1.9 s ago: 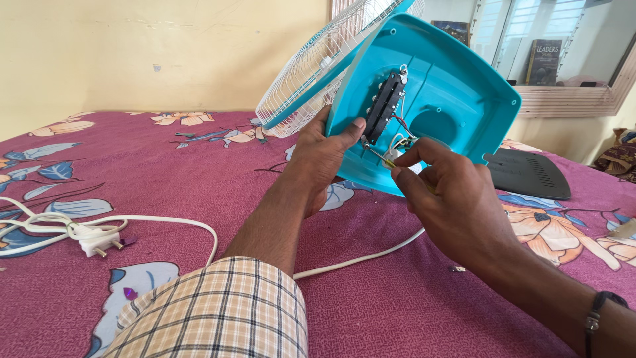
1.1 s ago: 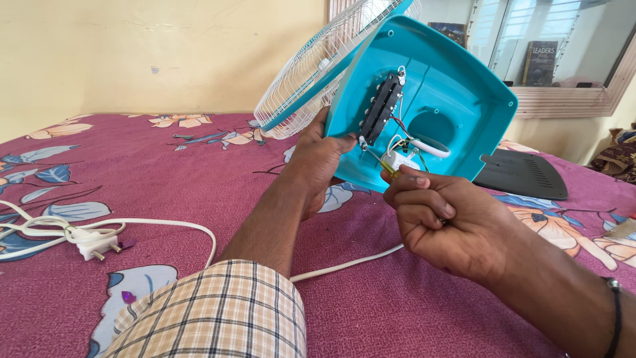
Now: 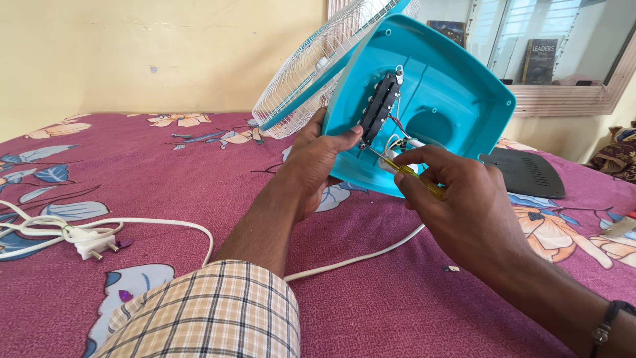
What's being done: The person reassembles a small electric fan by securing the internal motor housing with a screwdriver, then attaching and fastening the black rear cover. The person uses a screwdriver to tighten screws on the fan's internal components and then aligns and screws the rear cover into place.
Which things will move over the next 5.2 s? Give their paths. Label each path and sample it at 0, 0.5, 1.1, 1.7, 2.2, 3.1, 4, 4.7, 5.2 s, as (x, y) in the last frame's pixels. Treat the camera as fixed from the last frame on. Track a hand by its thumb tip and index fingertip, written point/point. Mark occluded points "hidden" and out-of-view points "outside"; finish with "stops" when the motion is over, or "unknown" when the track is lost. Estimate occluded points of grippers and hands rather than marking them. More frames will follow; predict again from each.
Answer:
yellow-handled screwdriver: (407, 173) (406, 173) (398, 168) (388, 166) (385, 167) (413, 172) (410, 173) (388, 168) (399, 177)
left hand: (360, 130)/(344, 110) (359, 131)/(344, 109) (360, 129)/(347, 107) (361, 128)/(349, 105) (363, 129)/(350, 106) (343, 91)/(346, 98) (313, 75)/(347, 91) (326, 77)/(333, 89) (346, 93)/(336, 105)
right hand: (397, 174)/(398, 163) (399, 179)/(393, 166) (405, 166)/(396, 168) (390, 174)/(388, 168) (390, 167)/(384, 172) (404, 180)/(401, 156) (395, 178)/(387, 158) (395, 168)/(385, 168) (400, 159)/(411, 173)

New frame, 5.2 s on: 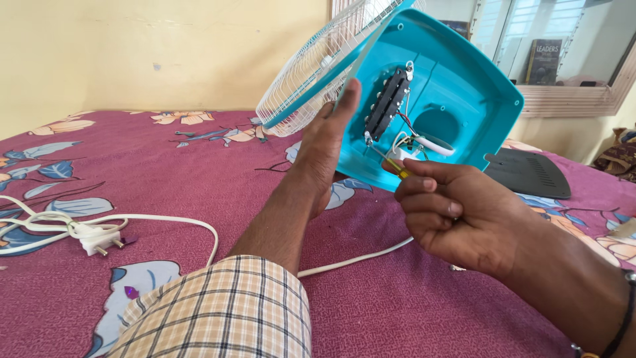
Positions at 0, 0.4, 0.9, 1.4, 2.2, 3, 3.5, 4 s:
yellow-handled screwdriver: (402, 173) (408, 166) (413, 165) (413, 164) (407, 165) (398, 169) (414, 173) (417, 173)
left hand: (350, 88)/(339, 100) (368, 125)/(351, 102) (365, 124)/(351, 102) (362, 123)/(352, 104) (349, 85)/(345, 104) (318, 70)/(355, 83) (311, 99)/(342, 117) (357, 118)/(339, 126)
right hand: (404, 155)/(414, 169) (409, 172)/(393, 159) (403, 170)/(395, 154) (405, 168)/(395, 153) (399, 164)/(389, 156) (403, 157)/(409, 164) (414, 160)/(413, 175) (408, 182)/(401, 153)

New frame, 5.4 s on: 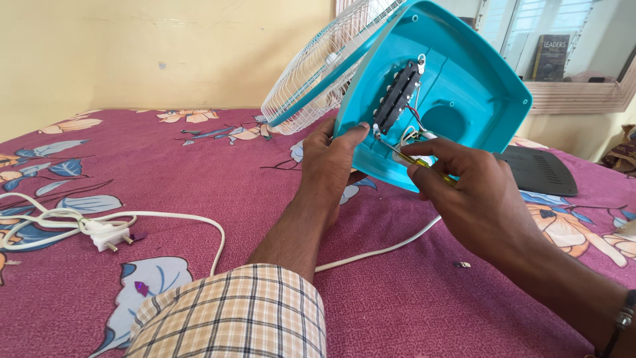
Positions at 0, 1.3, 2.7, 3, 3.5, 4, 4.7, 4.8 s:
yellow-handled screwdriver: (420, 164) (406, 163) (423, 164) (420, 164) (417, 164) (412, 168) (415, 162) (423, 160)
left hand: (364, 127)/(368, 125) (364, 101)/(370, 106) (366, 136)/(365, 118) (367, 138)/(365, 119) (367, 145)/(368, 116) (365, 152)/(364, 117) (369, 147)/(363, 115) (369, 146)/(358, 113)
right hand: (414, 170)/(405, 150) (406, 162)/(399, 160) (411, 173)/(406, 149) (406, 169)/(402, 147) (405, 168)/(399, 155) (411, 149)/(407, 158) (413, 157)/(406, 166) (411, 163)/(421, 152)

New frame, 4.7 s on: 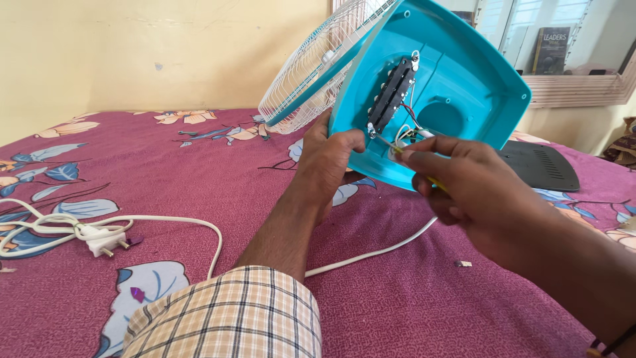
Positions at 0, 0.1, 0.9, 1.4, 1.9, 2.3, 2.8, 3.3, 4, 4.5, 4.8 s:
yellow-handled screwdriver: (409, 159) (417, 156) (416, 160) (417, 159) (414, 165) (409, 163) (397, 162) (403, 174) (400, 158) stops
right hand: (407, 154)/(400, 163) (405, 160)/(415, 149) (405, 167)/(406, 151) (406, 165)/(410, 148) (403, 167)/(397, 154) (393, 167)/(392, 160) (392, 165)/(397, 163) (406, 160)/(403, 166) (401, 161)/(403, 158) (399, 156)/(400, 159) (404, 155)/(402, 155)

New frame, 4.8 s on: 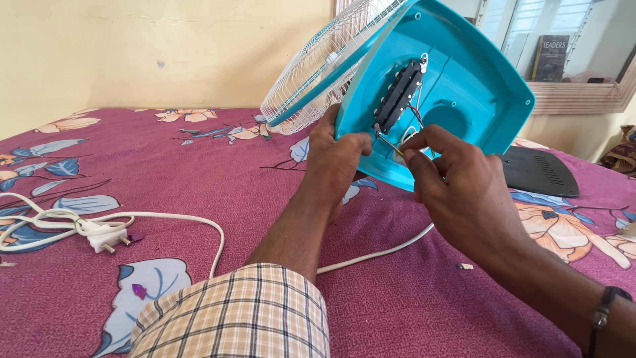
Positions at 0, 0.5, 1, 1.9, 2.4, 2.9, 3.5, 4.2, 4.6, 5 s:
teal table fan: (427, 92) (430, 93) (430, 89) (429, 88) (420, 89) stops
yellow-handled screwdriver: (403, 155) (418, 166) (403, 160) (450, 194) (445, 193) (441, 177) (524, 162) (556, 216) (587, 205) (587, 205)
black vented fan cover: (535, 171) (535, 171) (535, 171) (535, 171) (535, 171) (535, 171) (535, 171) (535, 171) (535, 171) (576, 159)
left hand: (367, 148)/(364, 110) (363, 148)/(366, 111) (365, 148)/(361, 106) (374, 128)/(362, 105) (359, 125)/(352, 109) (340, 122)/(329, 105) (330, 78)/(317, 59) (447, 167)/(446, 155) (446, 172)/(445, 160) (509, 152)/(519, 148)
right hand: (411, 156)/(408, 156) (402, 161)/(405, 158) (409, 146)/(414, 160) (430, 172)/(418, 188) (420, 174)/(422, 192) (418, 180)/(416, 186) (503, 167)/(489, 154) (495, 216)/(480, 192) (577, 181)/(586, 186) (542, 188)/(572, 200)

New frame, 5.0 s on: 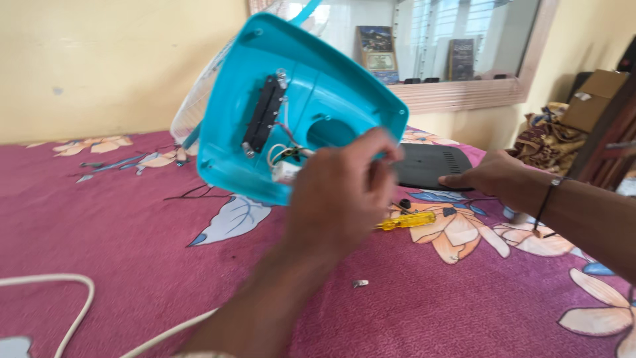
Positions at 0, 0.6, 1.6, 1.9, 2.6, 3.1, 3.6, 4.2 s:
black vented fan cover: (429, 166) (427, 163) (433, 147) (468, 98) (391, 91) (244, 131) (257, 147) (250, 126)
left hand: (378, 164)/(388, 159) (415, 165)/(411, 151) (394, 166)/(395, 149) (375, 130)/(371, 115) (170, 117)/(170, 117) (162, 119)/(191, 159) (205, 160)/(190, 160) (179, 151)/(172, 149)
right hand: (444, 184)/(470, 192) (434, 181)/(454, 186) (479, 156)/(471, 157) (502, 160)/(500, 151) (475, 141)/(466, 126) (395, 112)/(377, 102) (393, 109)/(392, 105) (382, 148)/(388, 149)

